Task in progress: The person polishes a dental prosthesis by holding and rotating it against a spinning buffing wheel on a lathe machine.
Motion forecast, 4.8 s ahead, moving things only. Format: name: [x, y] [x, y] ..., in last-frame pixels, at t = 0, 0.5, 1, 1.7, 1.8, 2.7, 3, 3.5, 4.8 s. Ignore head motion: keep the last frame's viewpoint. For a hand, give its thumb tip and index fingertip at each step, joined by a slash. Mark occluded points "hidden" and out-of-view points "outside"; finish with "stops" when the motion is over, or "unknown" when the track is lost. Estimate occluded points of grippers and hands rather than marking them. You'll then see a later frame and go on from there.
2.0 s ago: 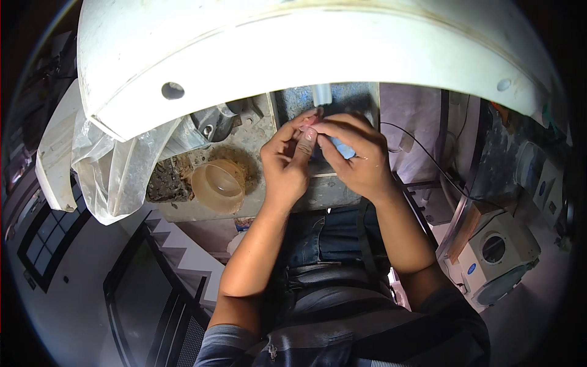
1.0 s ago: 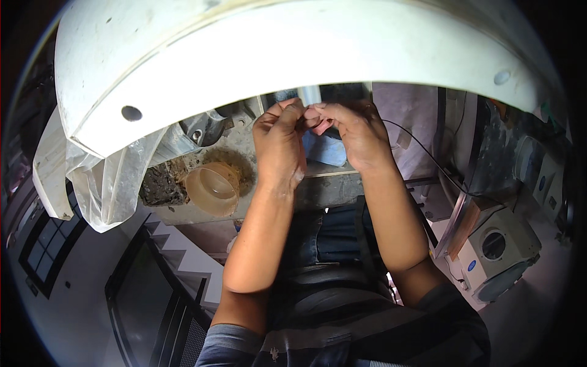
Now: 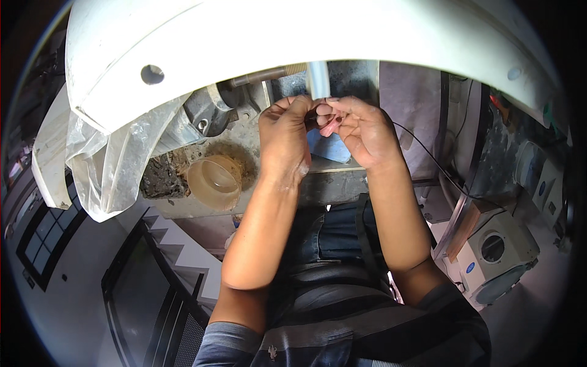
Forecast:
pink dental prosthesis: [325, 121] [316, 106] [319, 113] [310, 103] [310, 102] [312, 103] [313, 102] [314, 104] [334, 110]
left hand: [307, 97]/[314, 101] [306, 99]/[310, 99] [302, 104]/[311, 100] [301, 98]/[303, 97] [300, 98]/[300, 97] [305, 100]/[305, 101] [304, 100]/[302, 98] [303, 97]/[308, 97] [316, 98]/[323, 97]
right hand: [338, 99]/[322, 103] [322, 106]/[314, 104] [326, 102]/[316, 104] [318, 106]/[311, 102] [318, 106]/[311, 98] [321, 105]/[312, 98] [320, 104]/[311, 96] [322, 105]/[316, 100] [338, 100]/[326, 100]

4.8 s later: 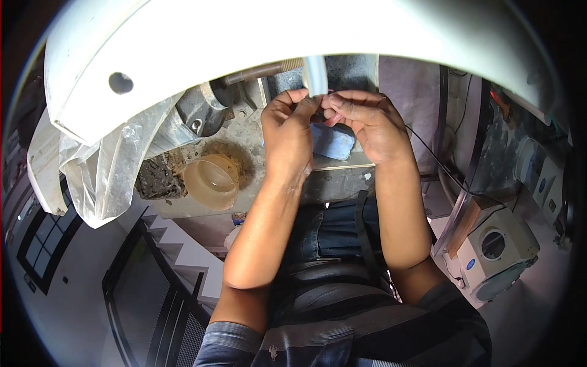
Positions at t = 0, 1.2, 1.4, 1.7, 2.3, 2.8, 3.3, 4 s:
pink dental prosthesis: [331, 106] [326, 96] [331, 98] [331, 95] [327, 95] [330, 103] [319, 116] [333, 93]
left hand: [312, 94]/[320, 94] [318, 94]/[324, 94] [320, 98]/[327, 98] [316, 98]/[323, 99] [320, 96]/[322, 99] [312, 98]/[320, 99] [297, 96]/[307, 98] [325, 99]/[329, 98]
right hand: [335, 96]/[323, 96] [331, 100]/[329, 92] [336, 105]/[337, 94] [335, 100]/[333, 92] [335, 100]/[334, 92] [335, 98]/[330, 94] [323, 101]/[316, 99] [341, 96]/[341, 87]

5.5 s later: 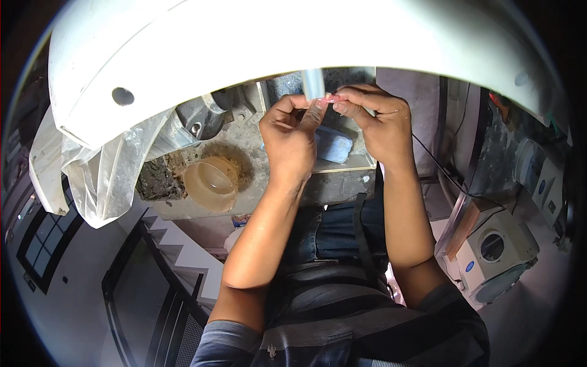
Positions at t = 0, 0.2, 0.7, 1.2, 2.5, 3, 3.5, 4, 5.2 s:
pink dental prosthesis: [331, 99] [327, 98] [317, 103] [298, 109] [311, 121] [301, 115] [295, 132] [303, 140] [262, 268]
blue polishing compound block: [332, 145] [332, 145] [332, 145] [332, 145] [332, 145] [332, 145] [319, 122] [322, 110] [310, 134]
left hand: [321, 100]/[322, 99] [315, 101]/[317, 99] [305, 100]/[312, 99] [300, 120]/[302, 110] [300, 107]/[313, 115] [289, 113]/[300, 114] [284, 136]/[289, 126] [289, 138]/[296, 131] [255, 274]/[257, 266]
right hand: [337, 104]/[337, 94] [330, 107]/[330, 96] [325, 105]/[324, 99] [316, 127]/[309, 115] [322, 108]/[324, 101] [315, 126]/[317, 104] [312, 136]/[334, 113] [305, 125]/[342, 117] [300, 136]/[308, 102]

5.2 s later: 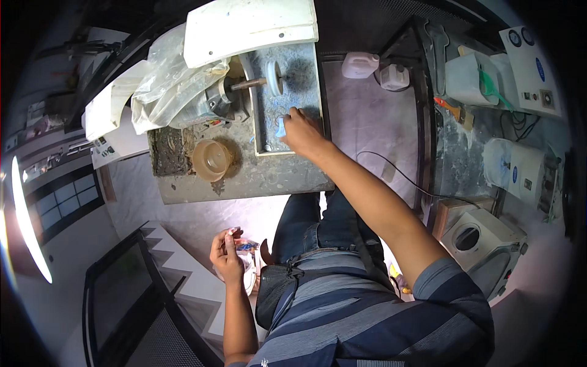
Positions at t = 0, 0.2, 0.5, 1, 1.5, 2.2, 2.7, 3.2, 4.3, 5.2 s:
pink dental prosthesis: [236, 232] [236, 251] [227, 260] [179, 237] [158, 214] [169, 199] [207, 215] [252, 167] [283, 103] [284, 105]
left hand: [228, 234]/[232, 231] [227, 254]/[231, 249] [218, 262]/[222, 256] [171, 239]/[174, 232] [152, 215]/[157, 210] [162, 197]/[168, 192] [200, 216]/[204, 210] [247, 170]/[249, 167] [276, 102]/[279, 105] [278, 97]/[282, 100]
right hand: [280, 136]/[288, 114] [274, 110]/[284, 77] [285, 121]/[291, 97] [249, 193]/[240, 177] [241, 181]/[238, 167] [250, 167]/[254, 159] [230, 166]/[235, 159] [270, 167]/[271, 152] [287, 106]/[285, 103] [290, 106]/[290, 104]

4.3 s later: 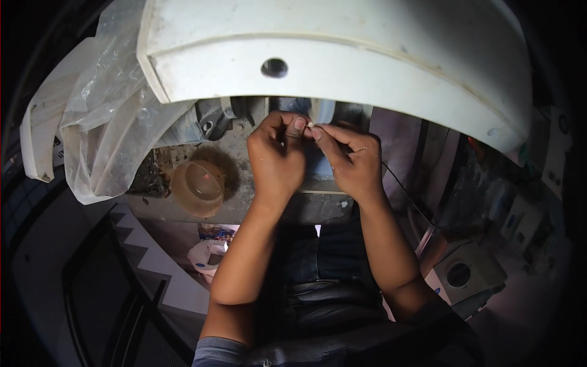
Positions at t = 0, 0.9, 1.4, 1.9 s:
pink dental prosthesis: [310, 126] [311, 127] [309, 130] [317, 141]
left hand: [299, 120]/[303, 126] [303, 112]/[308, 119] [301, 129]/[306, 125] [306, 135]/[310, 135]

